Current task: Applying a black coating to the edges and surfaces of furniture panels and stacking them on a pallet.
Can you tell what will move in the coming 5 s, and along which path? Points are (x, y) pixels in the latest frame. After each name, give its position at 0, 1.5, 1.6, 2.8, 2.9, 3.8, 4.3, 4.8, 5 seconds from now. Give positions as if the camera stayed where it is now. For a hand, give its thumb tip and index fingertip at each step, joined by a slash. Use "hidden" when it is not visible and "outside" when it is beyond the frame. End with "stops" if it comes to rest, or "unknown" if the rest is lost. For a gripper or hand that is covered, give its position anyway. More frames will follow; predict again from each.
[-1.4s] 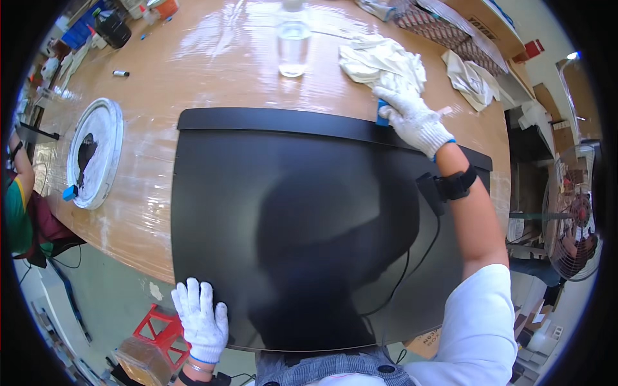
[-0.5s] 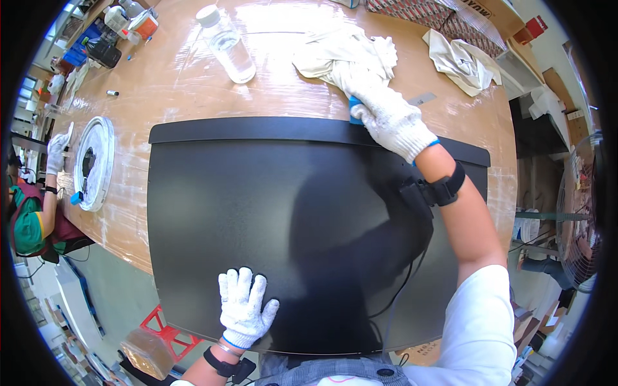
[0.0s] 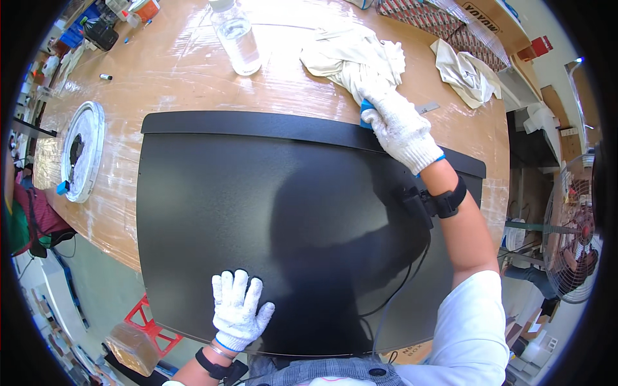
blue sponge applicator with black tip: (367, 114) (432, 129) (425, 127) (467, 147) (482, 153) (487, 155) (488, 160) (486, 178) (488, 161)
left hand: (267, 306)/(256, 283) (261, 304)/(249, 280) (260, 303)/(248, 279) (247, 299)/(239, 274) stops
right hand: (371, 113)/(363, 89) (433, 126)/(428, 110) (428, 125)/(423, 108) (471, 147)/(467, 131) (483, 153)/(479, 139) (487, 152)/(486, 138) (493, 163)/(493, 149) (490, 177)/(492, 162) (491, 164)/(493, 148)

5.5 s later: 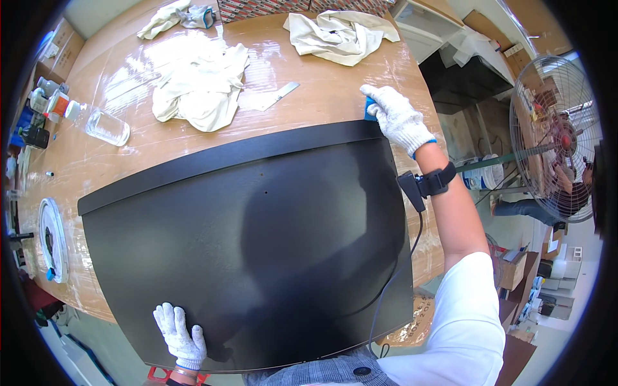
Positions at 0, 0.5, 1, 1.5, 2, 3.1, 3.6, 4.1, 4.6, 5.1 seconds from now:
blue sponge applicator with black tip: (371, 108) (364, 108) (387, 111) (398, 133) (403, 144) (395, 144) stops
right hand: (374, 106)/(361, 90) (371, 105)/(359, 89) (393, 109)/(387, 95) (403, 131)/(405, 116) (407, 146)/(407, 134) (391, 156)/(401, 144) stops

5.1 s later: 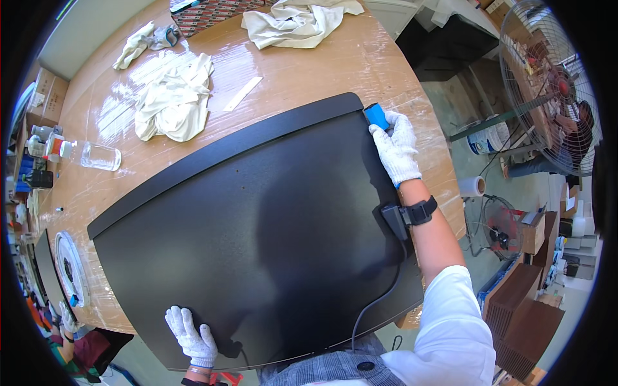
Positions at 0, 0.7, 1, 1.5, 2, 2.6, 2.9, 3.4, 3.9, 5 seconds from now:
blue sponge applicator with black tip: (377, 117) (375, 117) (384, 110) (385, 115) (371, 111) (313, 128) (313, 127) (251, 150) (205, 172) (124, 221)
right hand: (371, 127)/(382, 116) (371, 125)/(382, 114) (381, 122)/(389, 108) (384, 119)/(392, 96) (370, 117)/(373, 96) (312, 139)/(316, 119) (308, 136)/(319, 112) (253, 159)/(253, 138) (209, 180)/(206, 163) (132, 225)/(118, 214)

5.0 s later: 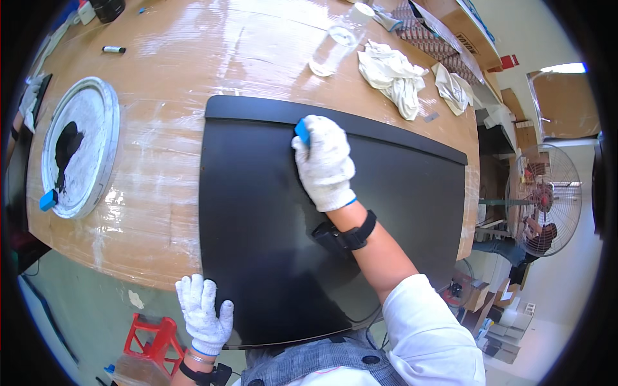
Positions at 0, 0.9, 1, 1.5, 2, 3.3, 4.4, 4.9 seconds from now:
blue sponge applicator with black tip: (302, 131) (228, 120) (229, 121) (230, 121) (237, 134) (189, 131) (192, 128) (174, 128)
left hand: (226, 303)/(209, 281) (234, 303)/(220, 285) (234, 303)/(221, 285) (236, 303)/(222, 285) (204, 293)/(182, 272) (195, 143)/(185, 129) (196, 138)/(184, 127) (175, 143)/(167, 114)
right hand: (304, 142)/(315, 120) (232, 130)/(230, 109) (231, 129)/(230, 107) (227, 126)/(224, 103) (248, 121)/(227, 140) (343, 170)/(342, 161) stops

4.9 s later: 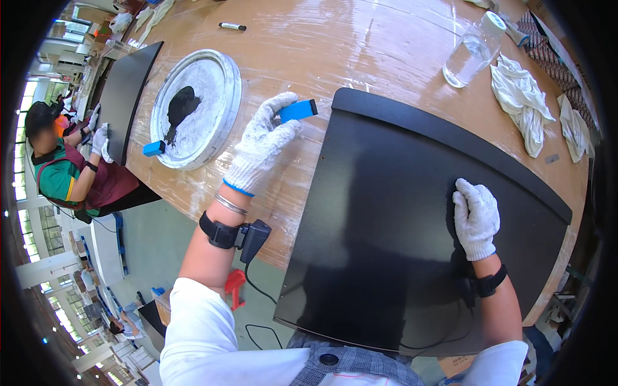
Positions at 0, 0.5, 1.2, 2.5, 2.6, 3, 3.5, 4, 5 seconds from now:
blue sponge applicator with black tip: (298, 111) (313, 108) (316, 109) (311, 126) (312, 121) (306, 143) (307, 148) (305, 164) (293, 209)
left hand: (298, 126)/(292, 96) (312, 112)/(303, 88) (314, 110)/(307, 87) (310, 128)/(304, 104) (311, 125)/(305, 101) (311, 144)/(303, 120) (309, 154)/(302, 129) (306, 172)/(300, 146) (293, 216)/(286, 192)
right hand: (458, 194)/(460, 185) (458, 195)/(459, 185) (458, 194)/(459, 185) (459, 194)/(460, 185) (459, 194)/(460, 185) (459, 193)/(461, 184) (461, 193)/(462, 183) (463, 191)/(463, 182) (465, 182)/(466, 173)

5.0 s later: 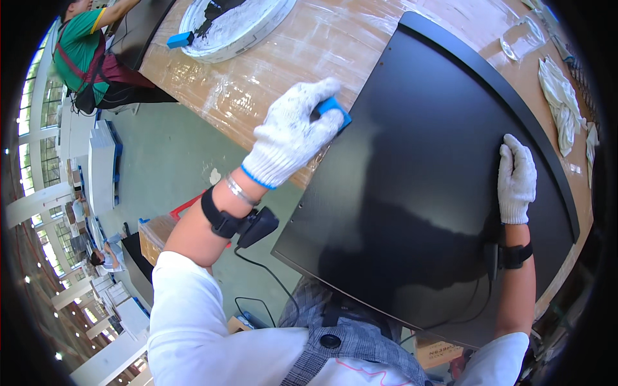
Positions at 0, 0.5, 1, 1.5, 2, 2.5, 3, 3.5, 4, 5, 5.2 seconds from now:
blue sponge applicator with black tip: (333, 113) (321, 135) (314, 146) (256, 166) (258, 151) (319, 129) (311, 150) (315, 142) (307, 163) (278, 216) (277, 215)
left hand: (332, 121)/(329, 94) (320, 141)/(319, 110) (314, 147)/(312, 118) (254, 171)/(247, 141) (256, 157)/(249, 125) (321, 137)/(318, 105) (311, 161)/(309, 129) (315, 153)/(313, 123) (304, 172)/(303, 143) (279, 216)/(277, 192) (279, 216)/(277, 191)

